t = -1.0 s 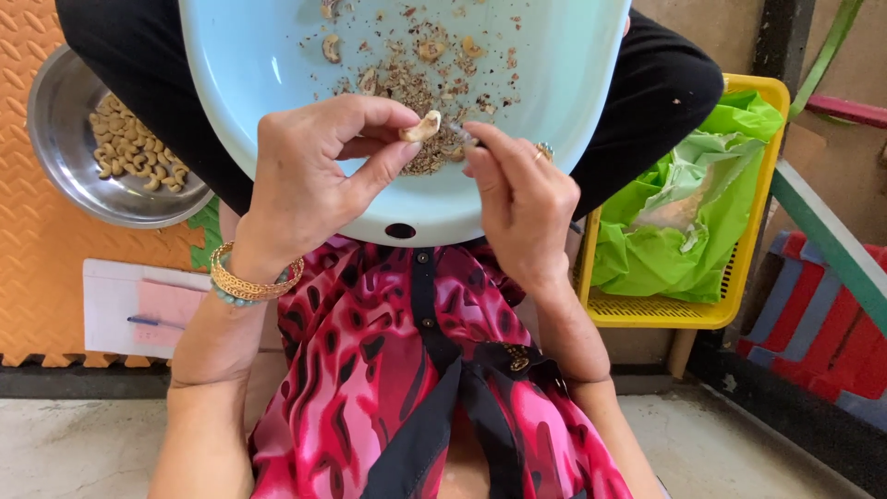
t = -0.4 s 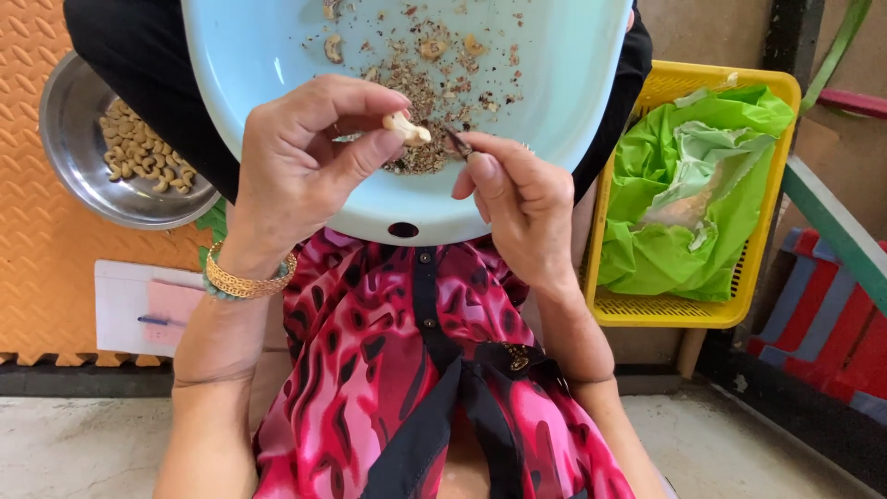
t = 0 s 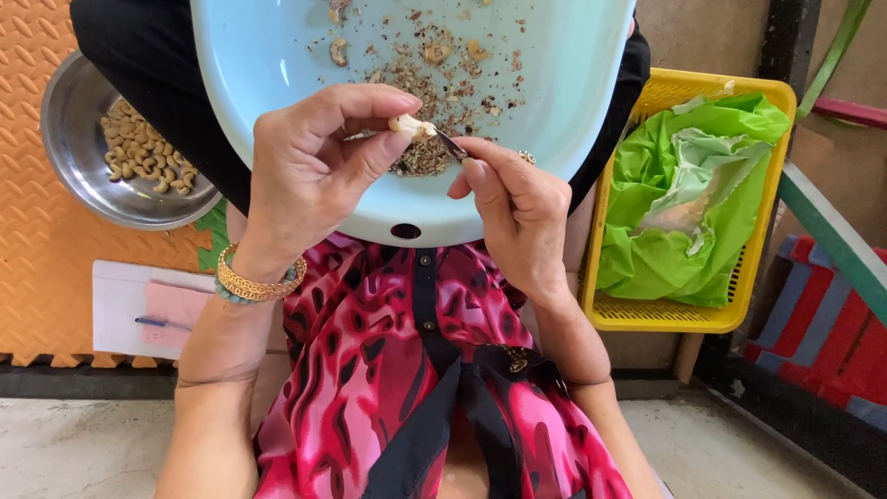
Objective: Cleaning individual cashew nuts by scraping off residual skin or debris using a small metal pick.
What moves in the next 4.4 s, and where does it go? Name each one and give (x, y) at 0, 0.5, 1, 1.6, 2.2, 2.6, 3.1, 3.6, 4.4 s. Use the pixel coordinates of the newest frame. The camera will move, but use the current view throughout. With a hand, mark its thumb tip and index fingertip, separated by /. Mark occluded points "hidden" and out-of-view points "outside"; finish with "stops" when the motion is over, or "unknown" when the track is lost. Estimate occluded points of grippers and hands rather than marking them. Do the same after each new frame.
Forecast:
small metal pick with dark handle: (455, 147) (452, 143) (454, 147) (459, 137) (450, 138) (460, 137) (456, 150) (448, 164) (448, 168)
left hand: (407, 134)/(408, 106) (409, 135)/(409, 109) (416, 133)/(413, 106) (417, 132)/(414, 104) (422, 130)/(423, 104) (414, 124)/(423, 93) (422, 147)/(433, 85) (403, 130)/(435, 90) (410, 138)/(447, 118)

